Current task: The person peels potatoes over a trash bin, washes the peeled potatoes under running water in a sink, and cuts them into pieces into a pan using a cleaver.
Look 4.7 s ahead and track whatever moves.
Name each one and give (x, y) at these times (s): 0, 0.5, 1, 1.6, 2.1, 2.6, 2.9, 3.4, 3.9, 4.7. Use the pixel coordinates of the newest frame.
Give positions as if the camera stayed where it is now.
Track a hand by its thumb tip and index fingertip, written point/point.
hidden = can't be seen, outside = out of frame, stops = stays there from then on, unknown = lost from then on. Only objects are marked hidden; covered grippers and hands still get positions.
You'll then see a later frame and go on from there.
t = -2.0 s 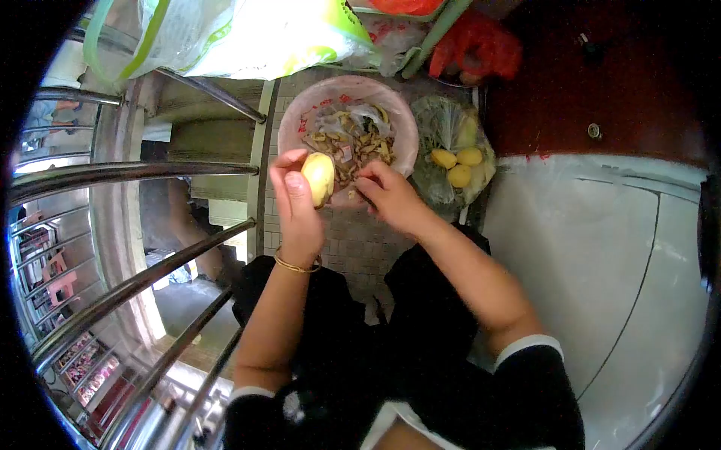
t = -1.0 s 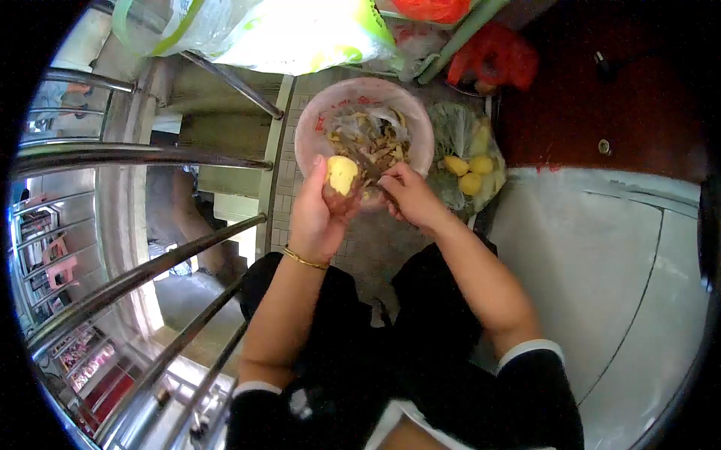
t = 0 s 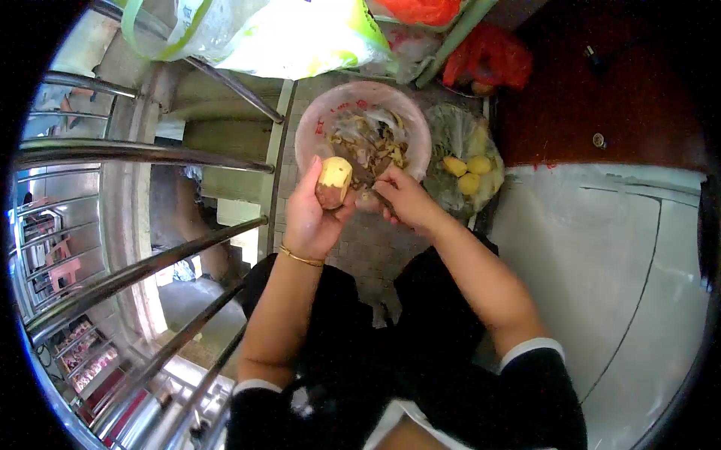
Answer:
large oval potato: (333, 182) (330, 182) (329, 180) (335, 190) (333, 197) (325, 185) (334, 193) stops
knife with brown handle: (366, 175) (372, 165) (365, 166) (364, 171) (336, 171) (348, 176) (333, 170) (344, 172) (358, 170) (361, 174)
left hand: (314, 160)/(338, 166) (315, 161)/(334, 163) (310, 161)/(329, 164) (325, 167)/(337, 172) (323, 170)/(339, 171) (315, 160)/(330, 154) (308, 161)/(331, 160) (303, 159)/(330, 160) (315, 161)/(339, 163) (318, 161)/(336, 166)
right hand: (375, 185)/(376, 188) (378, 175)/(381, 170) (375, 180)/(375, 180) (378, 189)/(381, 181) (367, 196)/(371, 183) (372, 187)/(370, 182) (364, 202)/(360, 181) (370, 192)/(367, 180) (372, 184)/(371, 176) (371, 185)/(372, 180)

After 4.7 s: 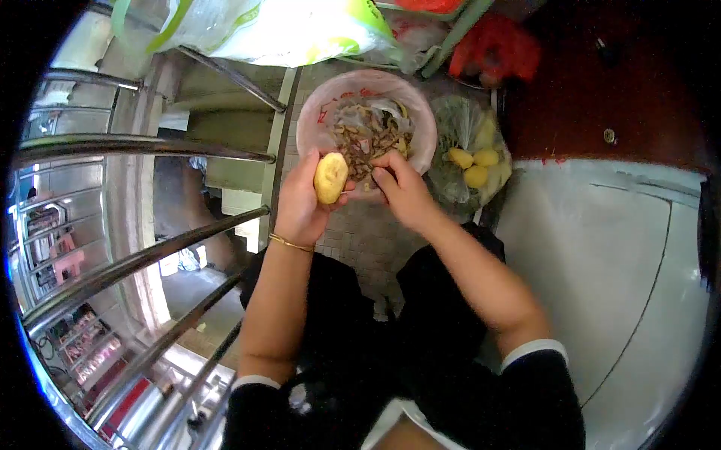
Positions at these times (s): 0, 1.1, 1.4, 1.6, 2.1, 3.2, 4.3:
knife with brown handle: (363, 163) (355, 162) (332, 157) (362, 166) (367, 165) (335, 153) (364, 159)
left hand: (317, 149)/(336, 154) (311, 147)/(338, 156) (309, 147)/(338, 150) (316, 147)/(351, 153) (301, 144)/(332, 144) (313, 146)/(340, 155) (324, 149)/(345, 156)

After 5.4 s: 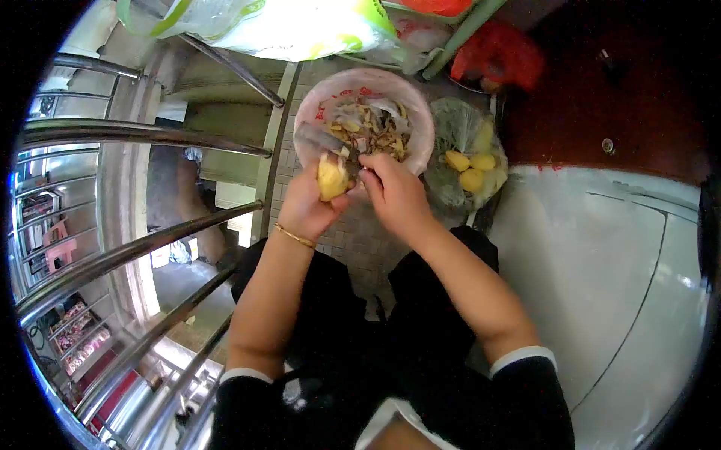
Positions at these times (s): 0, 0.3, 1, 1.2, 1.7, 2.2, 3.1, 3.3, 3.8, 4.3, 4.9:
large oval potato: (333, 177) (331, 188) (329, 175) (335, 167) (348, 188) (357, 200) (371, 217) stops
knife with brown handle: (336, 150) (328, 161) (367, 168) (366, 137) (371, 137) (398, 125) hidden hidden hidden hidden hidden
slender peeled potato: (456, 161) (456, 161) (456, 161) (456, 161) (456, 161) (456, 161) (456, 161) (458, 160) (497, 159) hidden hidden
left hand: (323, 160)/(341, 156) (323, 160)/(340, 154) (310, 140)/(328, 151) (299, 135)/(335, 149) (337, 157)/(338, 140) (360, 180)/(342, 135) (367, 191)/(352, 151) (374, 192)/(361, 153) (376, 191)/(363, 158) (378, 193)/(368, 158) (375, 193)/(361, 163)
right hand: (367, 168)/(370, 159) (368, 175)/(369, 164) (377, 167)/(375, 162) (375, 170)/(374, 162) (378, 172)/(386, 153) (393, 168)/(411, 146) (474, 127)/(483, 117) (452, 173)/(465, 154) (487, 158)/(501, 154) (472, 185)/(473, 165) (473, 199)/(463, 169)

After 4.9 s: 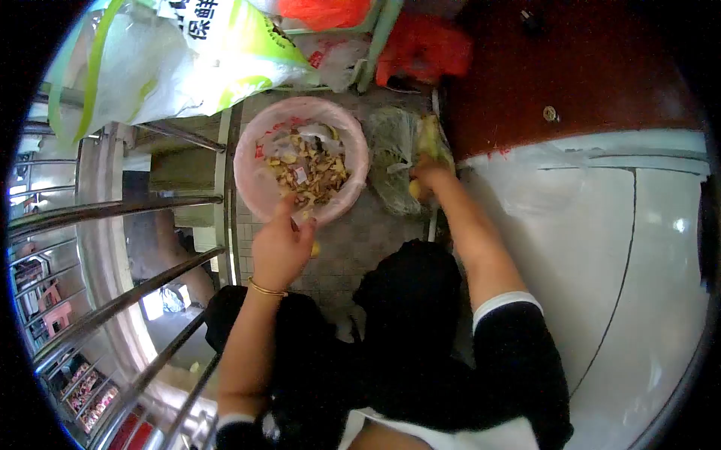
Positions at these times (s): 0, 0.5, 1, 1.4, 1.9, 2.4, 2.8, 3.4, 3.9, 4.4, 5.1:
large oval potato: (314, 247) (315, 246) (332, 279) (348, 308) (317, 343) outside hidden hidden outside hidden hidden
slender peeled potato: hidden hidden hidden hidden (413, 250) outside hidden outside outside outside hidden
small peeled potato: hidden hidden hidden hidden (407, 289) outside hidden outside outside outside outside
plump peeled potato: (417, 188) (414, 190) (415, 193) (421, 190) (387, 282) outside hidden hidden outside hidden hidden
left hand: (310, 222)/(292, 195) (311, 221)/(294, 195) (322, 208)/(306, 181) (348, 278)/(335, 251) (330, 316)/(340, 255) outside unknown
right hand: (428, 202)/(413, 174) (425, 195)/(409, 169) (430, 204)/(419, 181) (425, 210)/(428, 188) (392, 305)/(418, 270) outside unknown

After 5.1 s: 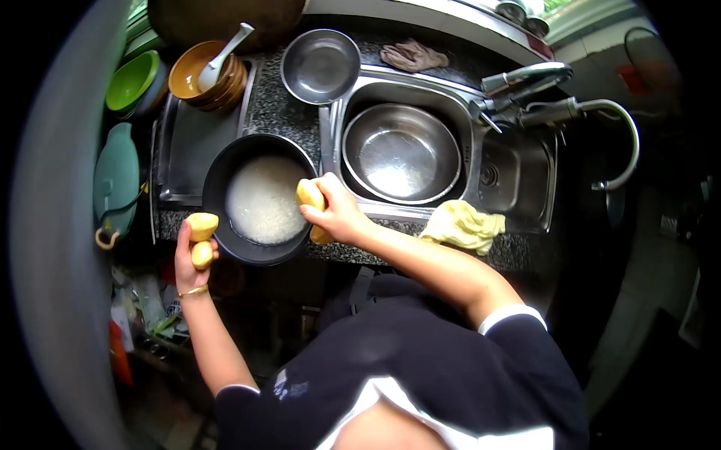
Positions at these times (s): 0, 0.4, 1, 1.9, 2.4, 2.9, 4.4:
large oval potato: (202, 254) (209, 254) (390, 225) (383, 215) (400, 156) (425, 169) (425, 169)
slender peeled potato: (310, 195) (391, 168) (421, 140) stops
small peeled potato: (320, 234) (384, 202) (399, 119) stops
plump peeled potato: (202, 226) (203, 221) (411, 196) (402, 187) (406, 132) (432, 129) (426, 120)
left hand: (184, 221)/(203, 220) (186, 221)/(206, 214) (403, 180)/(411, 187) (391, 174)/(400, 182) (396, 120)/(408, 128) (416, 119)/(432, 123) (419, 94)/(420, 101)
right hand: (302, 209)/(310, 189) (383, 172)/(391, 160) (436, 171)/(460, 161) (450, 179)/(468, 167) (478, 138)/(491, 124) (426, 132)/(423, 118) (430, 108)/(413, 109)

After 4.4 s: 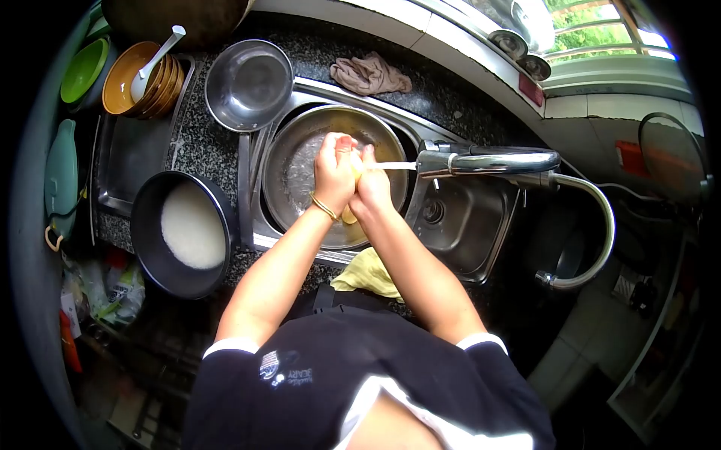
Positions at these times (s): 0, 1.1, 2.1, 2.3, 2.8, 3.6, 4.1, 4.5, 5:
plump peeled potato: (355, 169) (345, 170) (345, 170) (346, 170) (342, 171) (358, 184) (355, 183) (351, 180) (348, 183)
left hand: (350, 140)/(352, 145) (338, 150)/(340, 147) (340, 148)/(345, 150) (347, 153)/(349, 151) (323, 147)/(346, 152) (349, 166)/(364, 163) (373, 201)/(359, 168) (359, 193)/(351, 160) (359, 192)/(346, 167)
right hand: (366, 152)/(345, 149) (361, 169)/(352, 169) (366, 175)/(361, 170) (359, 177)/(359, 178) (368, 179)/(362, 174) (381, 171)/(379, 162) (387, 180)/(380, 186) (361, 188)/(362, 185) (358, 190)/(360, 189)

